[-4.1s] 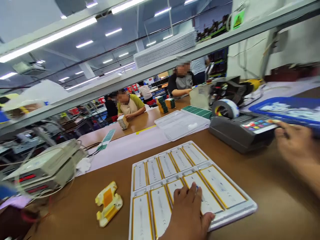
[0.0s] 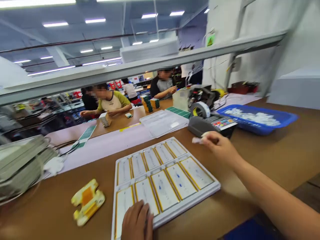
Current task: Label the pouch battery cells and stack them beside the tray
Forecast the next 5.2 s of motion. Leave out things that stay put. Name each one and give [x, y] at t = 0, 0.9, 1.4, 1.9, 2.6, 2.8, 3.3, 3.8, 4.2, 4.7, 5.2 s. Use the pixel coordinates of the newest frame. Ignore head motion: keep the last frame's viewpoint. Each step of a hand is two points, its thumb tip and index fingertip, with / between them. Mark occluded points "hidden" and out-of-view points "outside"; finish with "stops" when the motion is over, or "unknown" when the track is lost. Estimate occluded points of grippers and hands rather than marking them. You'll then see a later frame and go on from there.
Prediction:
yellow plastic cell jig: [88, 202] [88, 202] [88, 202] [88, 202] [88, 202] [88, 202] [90, 202] [87, 179] [117, 174] [121, 172] [124, 171]
white adhesive tape strip: [198, 140] hidden hidden [147, 198] stops
white adhesive tape strip: hidden hidden [229, 132] [226, 133] [126, 210] stops
left hand: [150, 218]/[150, 208] [151, 205]/[149, 188] [151, 203]/[148, 187] [144, 217]/[142, 205] [131, 235]/[131, 217] [133, 221]/[132, 202] [98, 194]/[87, 199] [93, 172]/[91, 174] [116, 167]/[119, 162] [122, 168]/[125, 162] [125, 166]/[129, 162]
right hand: [200, 142]/[203, 145] [216, 126]/[210, 125] unknown

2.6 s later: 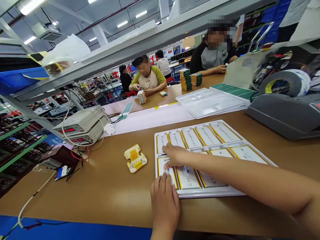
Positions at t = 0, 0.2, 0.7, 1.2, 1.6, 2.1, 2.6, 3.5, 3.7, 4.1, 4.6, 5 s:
yellow plastic cell jig: [135, 159] [135, 159] [137, 156] [135, 138] [158, 139] [163, 139] [166, 138] [166, 138] [165, 139] [164, 140] stops
left hand: [171, 187]/[171, 175] [174, 179]/[172, 165] [141, 152]/[133, 152] [138, 134]/[137, 136] [157, 134]/[158, 131] [162, 136]/[165, 132] [165, 135]/[168, 133] [166, 135]/[169, 133] [166, 135]/[168, 133] stops
right hand: [165, 169]/[164, 155] [174, 138]/[176, 143] [257, 140]/[253, 140] [268, 146]/[266, 150] [260, 145]/[267, 147] [239, 143]/[240, 143] [247, 147]/[246, 144] [253, 152]/[253, 149] [226, 149]/[228, 148] [225, 152]/[225, 150] [228, 158]/[227, 155] [207, 160]/[208, 157]

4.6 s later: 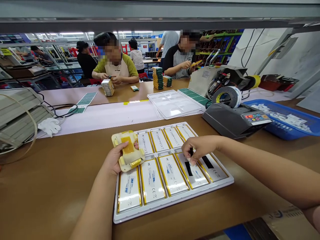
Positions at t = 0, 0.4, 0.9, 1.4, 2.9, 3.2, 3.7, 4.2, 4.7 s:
yellow plastic cell jig: [128, 150] [128, 150] [114, 148] [111, 149] [109, 151] [108, 152] [109, 148] [110, 150] [112, 150]
white adhesive tape strip: [151, 177] [151, 177] [151, 177] [153, 182] [132, 188] [129, 193] [151, 175] hidden hidden
left hand: [130, 143]/[135, 140] [129, 144]/[134, 141] [110, 141]/[117, 137] [104, 142]/[110, 139] [104, 145]/[110, 142] [103, 144]/[109, 141] [105, 143]/[109, 139] [106, 142]/[112, 140] [107, 142]/[113, 139]
right hand: [191, 166]/[190, 162] [173, 169]/[173, 165] [171, 172]/[173, 167] [155, 178]/[157, 173] [133, 185]/[136, 178] [130, 190]/[133, 183] [152, 172]/[156, 170] [130, 182]/[136, 175] [133, 181]/[138, 174]

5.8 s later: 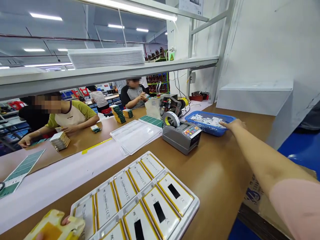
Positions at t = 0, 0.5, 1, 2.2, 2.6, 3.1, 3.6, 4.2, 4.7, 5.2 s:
blue plastic basket of paper scraps: [210, 123] [209, 134] [205, 163] stops
white pouch battery cell with yellow edges: [175, 193] [175, 193] [175, 193] [101, 208] [75, 236] [71, 237] outside hidden hidden hidden
white pouch battery cell with yellow edges: [153, 165] [153, 165] [153, 165] [153, 165] [153, 165] [156, 169] [139, 167] outside outside hidden

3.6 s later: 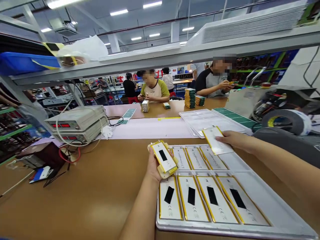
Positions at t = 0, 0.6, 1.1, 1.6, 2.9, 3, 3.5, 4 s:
yellow plastic cell jig: [164, 163] [156, 161] [138, 161] [138, 152] [167, 164] [163, 160] [159, 158] [161, 162]
white pouch battery cell with yellow edges: [217, 140] [156, 154] [139, 155] hidden [137, 161] stops
white pouch battery cell with yellow edges: [241, 200] [241, 200] [241, 200] [241, 200] [168, 155] [163, 153] [159, 151] [160, 155]
white pouch battery cell with yellow edges: [213, 159] [213, 159] [213, 159] [213, 159] [213, 159] [213, 159] [213, 153] [204, 143]
left hand: [150, 147]/[166, 146] [139, 150]/[157, 144] [136, 151]/[139, 150] [148, 157]/[138, 150] [155, 146]/[168, 143] [149, 146]/[165, 142] [145, 145]/[161, 142] [146, 147]/[162, 146]
right hand: [212, 138]/[213, 143] [190, 144]/[193, 148] unknown

